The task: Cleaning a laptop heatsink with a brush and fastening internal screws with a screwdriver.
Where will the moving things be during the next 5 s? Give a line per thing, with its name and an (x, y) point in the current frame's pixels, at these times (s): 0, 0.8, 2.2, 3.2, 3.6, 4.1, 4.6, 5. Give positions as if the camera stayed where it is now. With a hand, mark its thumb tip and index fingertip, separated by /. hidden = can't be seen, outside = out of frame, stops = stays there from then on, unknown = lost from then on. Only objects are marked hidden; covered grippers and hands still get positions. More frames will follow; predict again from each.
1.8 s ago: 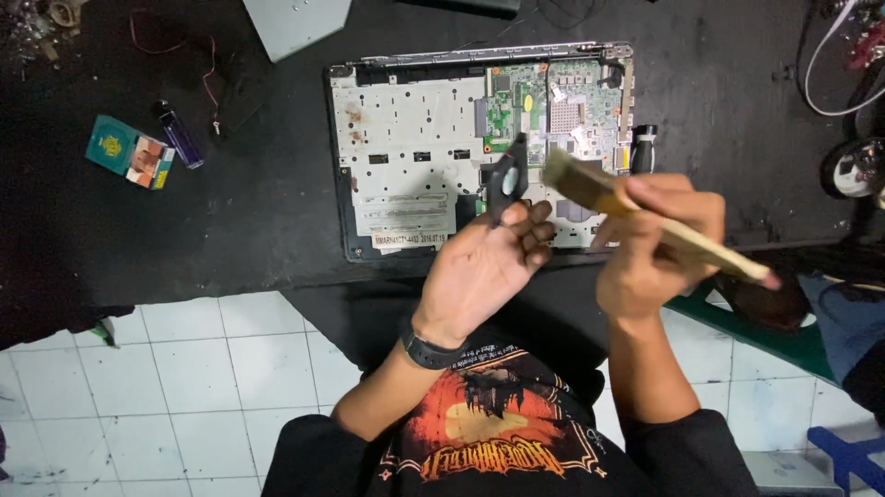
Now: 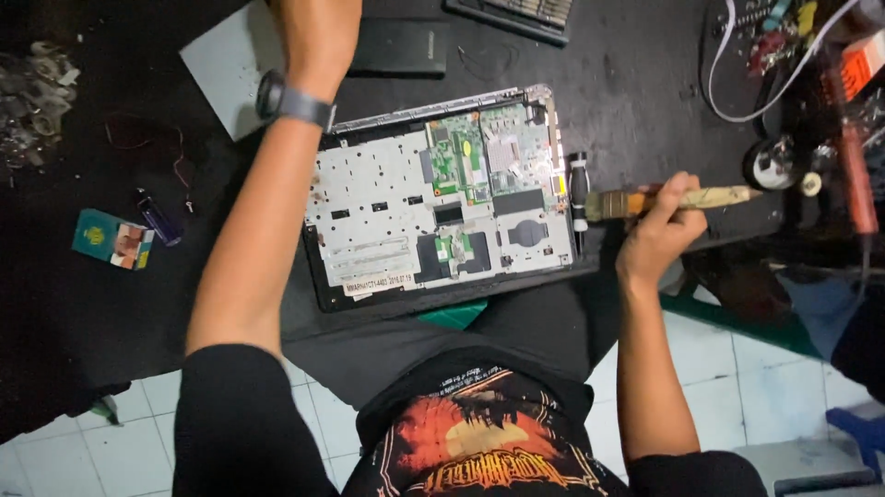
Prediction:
wooden-handled paintbrush: (661, 202) (633, 154) (603, 160) stops
black and silver screwdriver: (578, 196) (578, 196) (486, 90) (495, 101) (496, 101) (499, 100) (483, 105) (493, 102)
right hand: (685, 179)/(653, 198) (610, 136)/(652, 169) (479, 106)/(523, 61) (480, 115)/(517, 82) (490, 118)/(522, 79) (486, 113)/(522, 84) (478, 120)/(507, 88) (482, 118)/(517, 85)

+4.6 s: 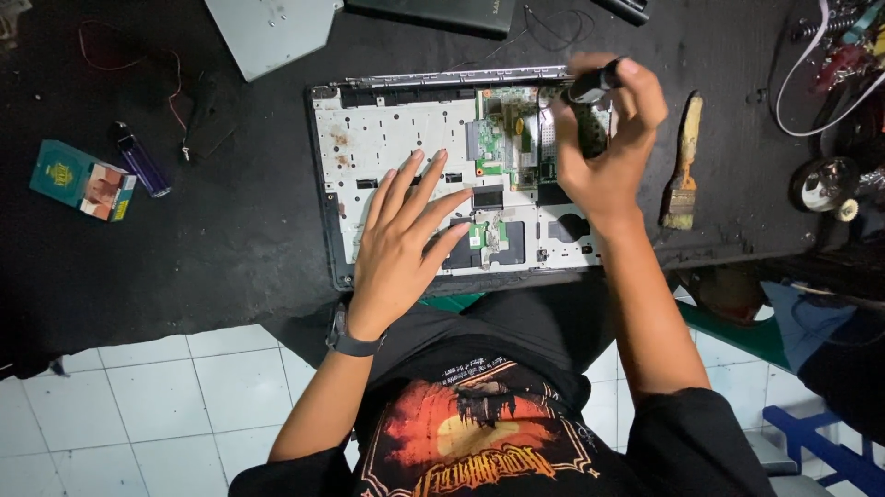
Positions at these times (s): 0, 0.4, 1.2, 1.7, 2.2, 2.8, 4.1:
black and silver screwdriver: (588, 86) (593, 83) (601, 84) (597, 82) (595, 87) (589, 87) (644, 110)
left hand: (466, 226)/(474, 191) (466, 226)/(473, 190) (466, 226)/(473, 191) (466, 225)/(472, 190) (466, 226)/(473, 191) (466, 224)/(473, 189) (527, 142)/(524, 104)
right hand: (557, 99)/(625, 70) (555, 97)/(630, 67) (560, 93)/(637, 70) (563, 94)/(639, 64) (564, 96)/(641, 69) (553, 94)/(624, 73) (613, 108)/(706, 107)

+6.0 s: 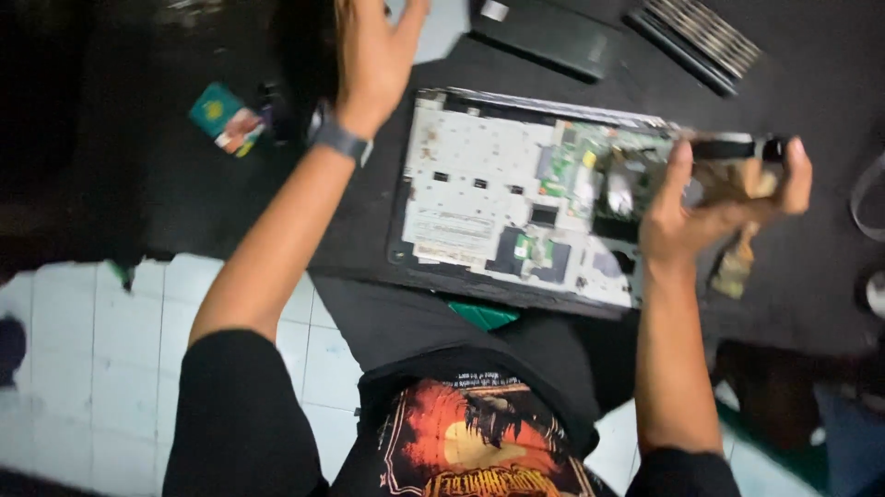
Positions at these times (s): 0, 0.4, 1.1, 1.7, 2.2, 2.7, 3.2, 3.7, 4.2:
black and silver screwdriver: (722, 149) (738, 183) (700, 197) (683, 196) (683, 198) (687, 198) (692, 201) (690, 203) (682, 203)
left hand: outside (633, 165)/(661, 139) (631, 163)/(653, 144) stops
right hand: (690, 137)/(783, 156) (703, 180)/(802, 180) (679, 196)/(751, 199) (650, 195)/(718, 197) (651, 206)/(715, 195) (644, 198)/(725, 197) (651, 198)/(724, 203) (656, 204)/(724, 209) (646, 204)/(718, 213)

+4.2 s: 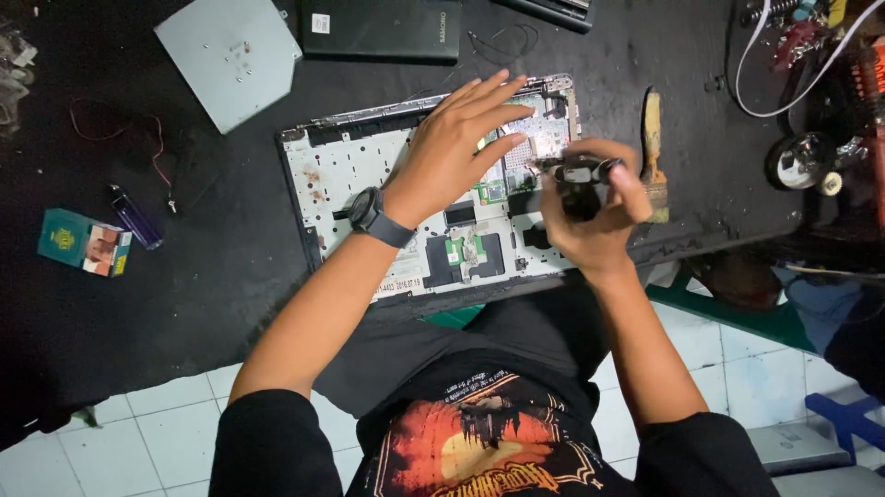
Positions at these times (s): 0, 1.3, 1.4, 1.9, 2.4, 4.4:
black and silver screwdriver: (578, 170) (586, 173) (580, 178) (579, 174) (575, 178) (607, 189)
left hand: (521, 139)/(533, 112) (524, 140)/(531, 114) (526, 140)/(531, 115) (525, 141)/(532, 113) (526, 140)/(531, 113) (208, 23)/(203, 31)
right hand: (549, 176)/(611, 175) (546, 174)/(617, 163) (544, 174)/(611, 167) (547, 172)/(614, 162) (541, 174)/(610, 161) (566, 173)/(648, 201)

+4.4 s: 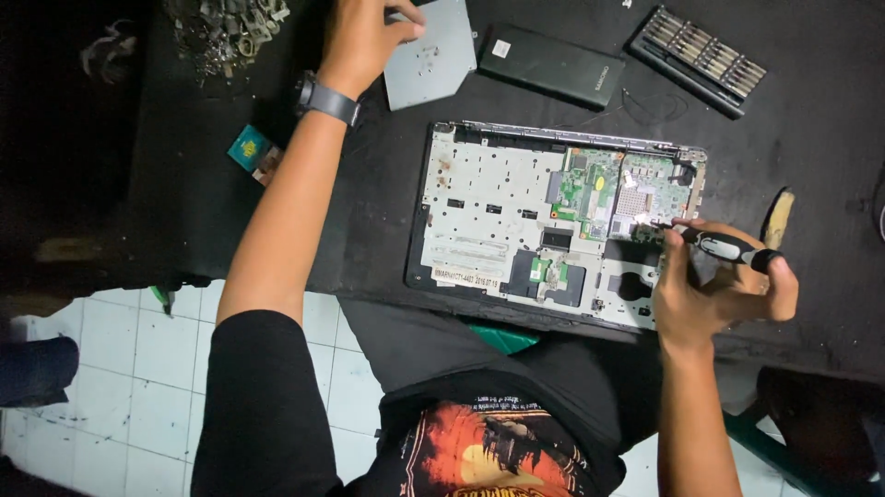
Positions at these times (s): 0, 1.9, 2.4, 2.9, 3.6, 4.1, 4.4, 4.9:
wooden-handled paintbrush: (767, 246) (767, 246) (767, 246) (767, 246) (789, 197) (637, 97) (632, 104) (629, 125)
black and silver screwdriver: (722, 247) (690, 244) outside (857, 229) (809, 182) (758, 134) stops
small silver heatsink: (632, 202) (632, 202) (645, 200) (629, 196) (604, 98) (581, 76) stops
left hand: (420, 22)/(414, 27) (530, 426)/(637, 362) (619, 218)/(647, 186) (627, 212)/(649, 182) (593, 96)/(611, 104) (561, 80)/(571, 58) (556, 75)/(568, 59) (560, 81)/(566, 60)
right hand: (682, 224)/(763, 265) (695, 225)/(771, 289) (853, 246)/outside (824, 238)/outside (789, 201)/(782, 223) (627, 96)/(636, 95) (625, 105)/(633, 101) (623, 112)/(627, 116)

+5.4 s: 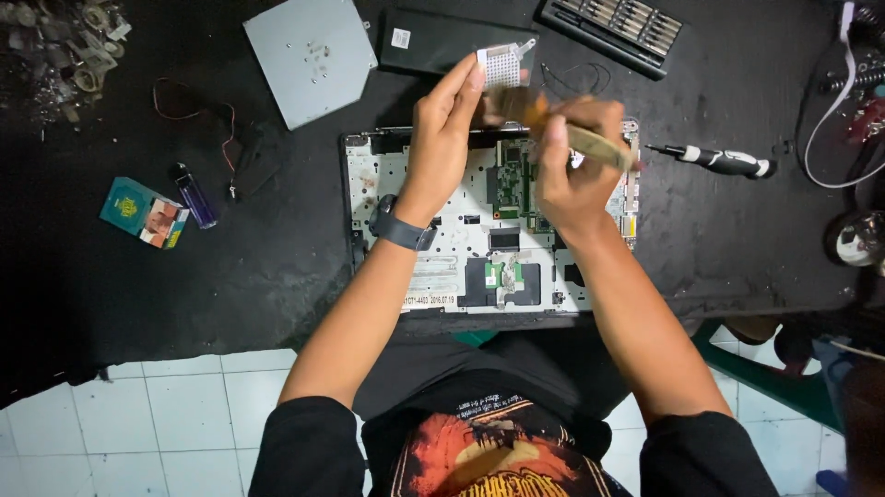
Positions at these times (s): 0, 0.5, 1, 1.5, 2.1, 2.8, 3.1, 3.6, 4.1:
wooden-handled paintbrush: (564, 130) (562, 111) (585, 120) (571, 134) (552, 133) (562, 141) (556, 131) stops
small silver heatsink: (501, 66) (495, 68) (494, 63) (505, 67) (460, 77) (480, 98) (476, 108) (473, 105) (477, 111)
left hand: (480, 81)/(481, 49) (478, 82)/(483, 51) (503, 96)/(492, 36) (510, 103)/(494, 60) (462, 86)/(469, 48) (456, 76)/(522, 51) (413, 82)/(529, 70) (412, 82)/(523, 82) (426, 86)/(513, 87)
right hand: (552, 120)/(553, 125) (560, 117)/(564, 117) (586, 119)/(585, 115) (574, 127)/(576, 132) (547, 132)/(548, 128) (553, 135)/(555, 138) (542, 137)/(543, 133) (550, 133)/(555, 138) (549, 132)/(553, 134)

